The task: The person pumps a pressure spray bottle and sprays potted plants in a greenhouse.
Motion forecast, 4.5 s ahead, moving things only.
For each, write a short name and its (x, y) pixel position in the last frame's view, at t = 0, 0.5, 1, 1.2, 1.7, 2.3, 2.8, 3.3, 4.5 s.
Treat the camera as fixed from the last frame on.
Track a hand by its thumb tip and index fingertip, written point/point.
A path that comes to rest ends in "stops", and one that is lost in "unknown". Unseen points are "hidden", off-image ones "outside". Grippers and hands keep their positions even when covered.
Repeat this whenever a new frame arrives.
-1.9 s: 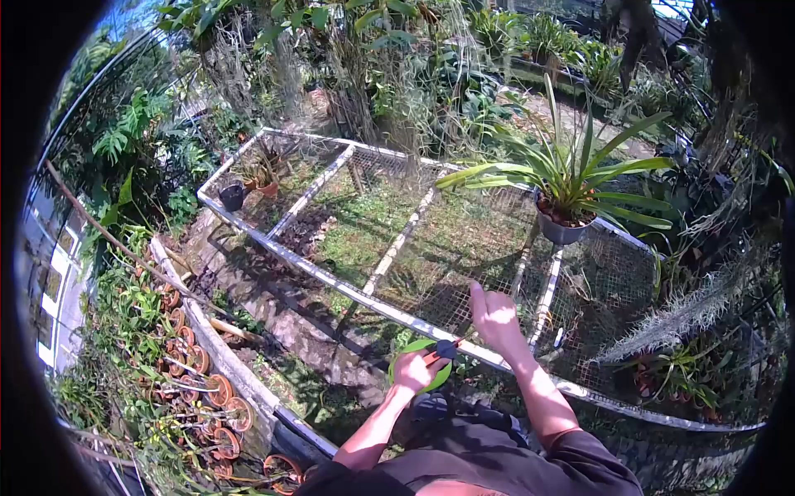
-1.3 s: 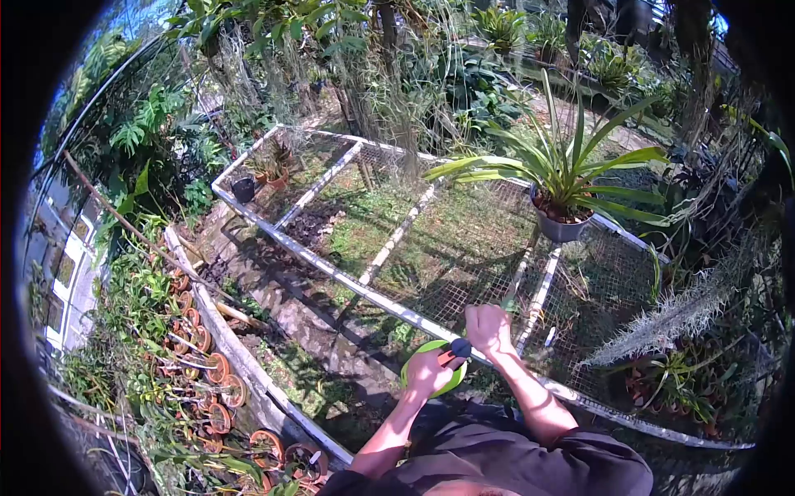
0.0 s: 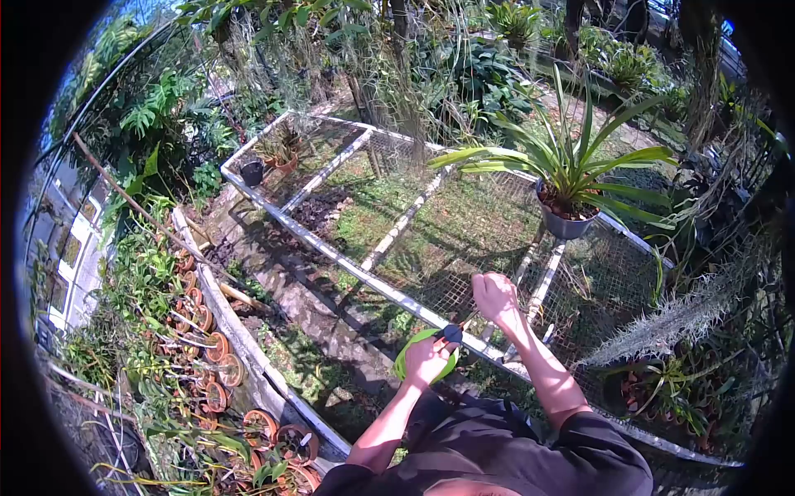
green pressure spray bottle: (431, 351) (439, 355) (489, 302) (516, 294) (487, 266) (480, 216) (476, 179) (472, 180) (617, 261)
left hand: (457, 345)/(444, 348) (459, 342)/(445, 347) (470, 340)/(470, 328) (466, 328)/(472, 324) (447, 293)/(454, 273) (437, 233)/(454, 224) (439, 201)/(454, 193) (437, 206)/(460, 205) (564, 276)/(575, 265)
right hand: (464, 299)/(469, 304) (463, 310)/(468, 311) (504, 298)/(492, 310) (535, 305)/(517, 311) (516, 320)/(487, 320) (464, 277)/(447, 282) (450, 220)/(441, 225) (434, 207)/(429, 214) (621, 328)/(601, 328)

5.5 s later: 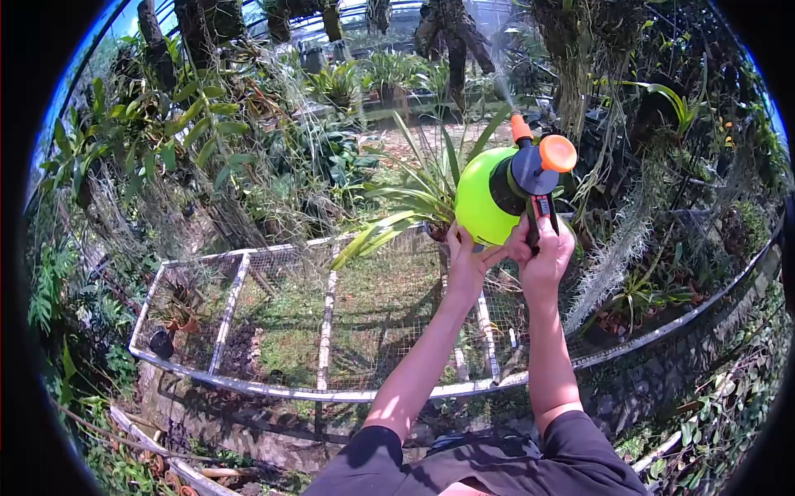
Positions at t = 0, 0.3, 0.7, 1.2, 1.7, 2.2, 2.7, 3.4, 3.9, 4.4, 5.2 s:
green pressure spray bottle: (503, 188) (527, 171) (582, 236) (650, 271) (657, 247) (720, 220) (746, 195) (730, 203) (720, 220) (696, 243) (697, 205)
left hand: (460, 227)/(471, 218) (476, 216)/(484, 204) (535, 284)/(530, 269) (610, 306)/(607, 297) (608, 281)/(599, 270) (690, 266)/(672, 256) (717, 241)/(703, 237) (698, 249)/(681, 238) (690, 267)/(674, 255) (680, 278)/(664, 271) (687, 231)/(666, 226)
right hand: (545, 216)/(523, 229) (579, 204)/(556, 215) (650, 253)/(629, 271) (696, 288)/(681, 303) (712, 268)/(695, 289) (756, 227)/(749, 237) (773, 194)/(772, 203) (767, 208)/(761, 213) (763, 235)/(752, 243) (726, 244)/(722, 254) (722, 210)/(718, 220)

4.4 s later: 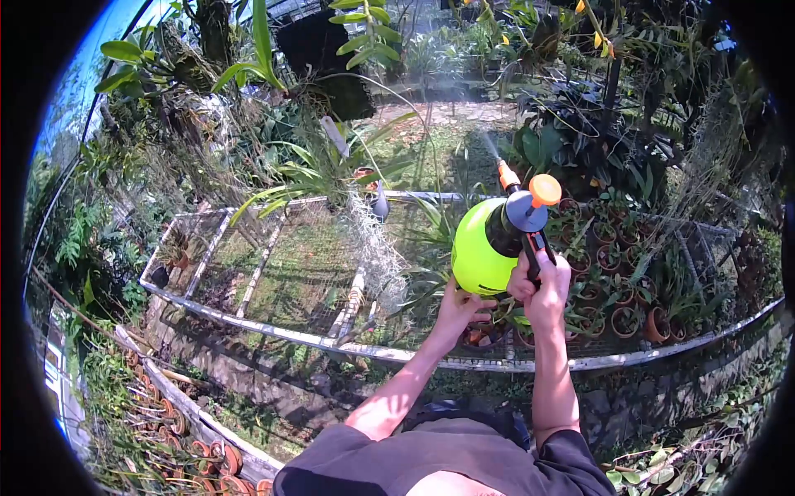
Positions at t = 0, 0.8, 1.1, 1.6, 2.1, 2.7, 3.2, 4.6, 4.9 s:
green pressure spray bottle: (497, 238) (542, 175) (531, 178) (572, 191) (609, 203) (637, 203) (617, 205) (522, 201) (482, 182)
left hand: (478, 291)/(467, 274) (514, 220)/(483, 208) (505, 218)/(478, 209) (546, 226)/(515, 215) (583, 240)/(555, 230) (608, 229)/(579, 212) (602, 238)/(590, 231) (513, 247)/(502, 241) (475, 228)/(446, 227)
right hand: (540, 249)/(526, 271) (605, 186)/(591, 206) (592, 185)/(580, 203) (634, 205)/(619, 221) (660, 214)/(651, 230) (686, 226)/(672, 235) (670, 224)/(659, 237) (580, 219)/(579, 226) (535, 173)/(533, 202)

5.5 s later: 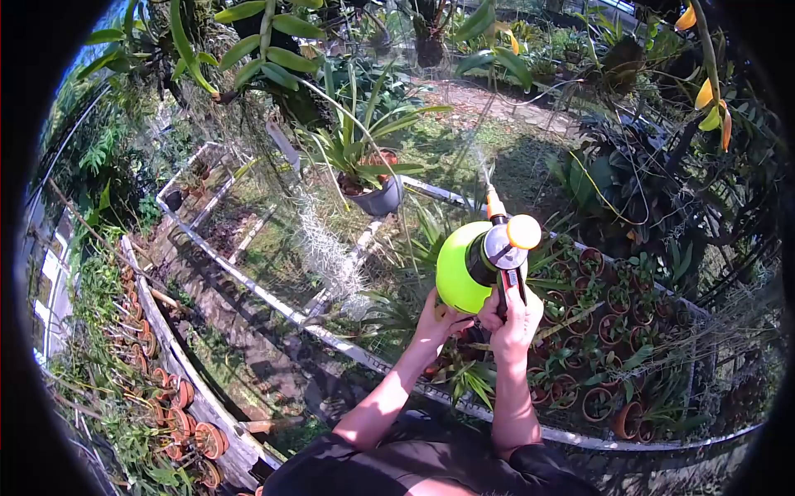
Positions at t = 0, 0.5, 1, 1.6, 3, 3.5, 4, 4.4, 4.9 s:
green pressure spray bottle: (481, 262) (564, 309) (582, 346) (619, 418) (651, 383) (640, 354) (586, 325) (640, 348) (643, 364)
left hand: (455, 301)/(444, 284) (525, 334)/(524, 300) (537, 353)/(534, 320) (570, 416)/(573, 377) (601, 378)/(606, 346) (591, 377)/(597, 345) (547, 356)/(545, 332) (590, 344)/(594, 307) (596, 361)/(602, 328)
right hand: (514, 288)/(497, 310) (581, 354)/(555, 358) (597, 403)/(565, 408) (622, 494)/(597, 491) (645, 461)/(628, 448) (639, 397)/(615, 397) (598, 363)/(578, 369) (637, 417)/(617, 406) (626, 436)/(615, 424)

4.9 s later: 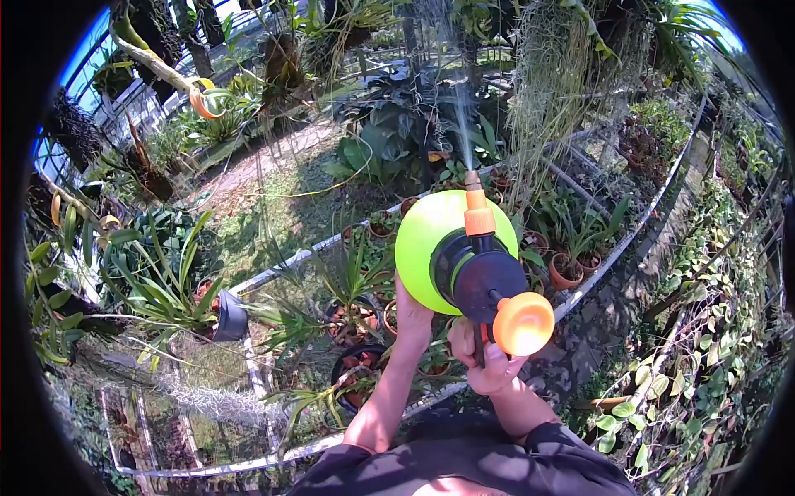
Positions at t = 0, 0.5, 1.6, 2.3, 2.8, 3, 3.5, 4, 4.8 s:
green pressure spray bottle: (462, 260) (560, 276) (555, 167) (541, 205) (598, 223) (639, 207) (651, 186) (625, 151) (626, 126)
left hand: (437, 292)/(419, 265) (529, 313)/(510, 292) (539, 208)/(523, 190) (527, 237)/(517, 230) (584, 258)/(568, 250) (620, 233)/(608, 225) (640, 212)/(620, 203) (620, 175)/(597, 172) (614, 149)/(600, 146)
right hand: (481, 338)/(467, 336) (616, 314)/(598, 336) (588, 187)/(578, 187) (564, 209)/(560, 217) (632, 222)/(628, 237) (672, 214)/(667, 228) (685, 190)/(681, 200) (661, 148)/(656, 157) (658, 130)/(656, 135)

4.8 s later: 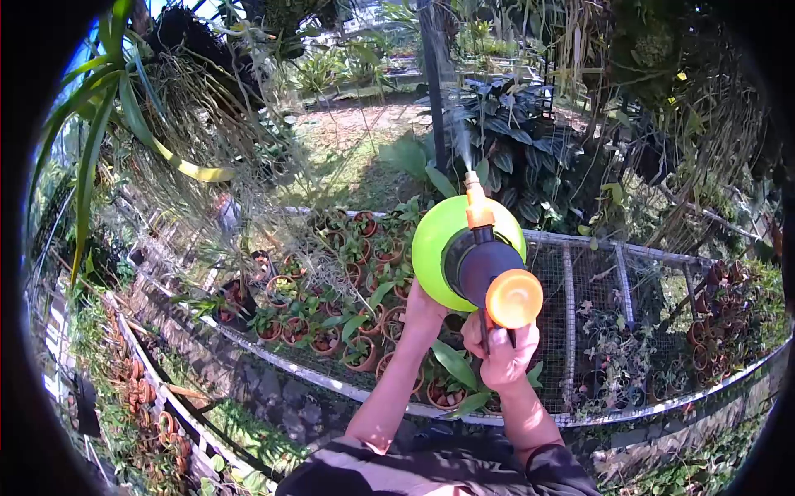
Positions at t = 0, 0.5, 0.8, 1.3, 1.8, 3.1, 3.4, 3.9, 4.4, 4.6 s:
green pressure spray bottle: (473, 259) (478, 261) (472, 264) (433, 244) (449, 249) (442, 266) (440, 280) (484, 310) (563, 383) (621, 412)
left hand: (444, 287)/(436, 267) (460, 302)/(446, 278) (458, 305)/(438, 274) (418, 270)/(409, 238) (436, 276)/(438, 245) (433, 307)/(445, 292) (425, 317)/(435, 301) (459, 339)/(466, 321) (514, 387)/(520, 370) (573, 417)/(575, 399)
right hand: (486, 324)/(477, 328) (517, 329)/(506, 347) (488, 309)/(479, 336) (401, 310)/(410, 309) (378, 300)/(392, 313) (381, 295)/(384, 301) (366, 327)/(377, 335) (447, 345)/(443, 348) (570, 433)/(543, 442) (632, 455)/(607, 468)

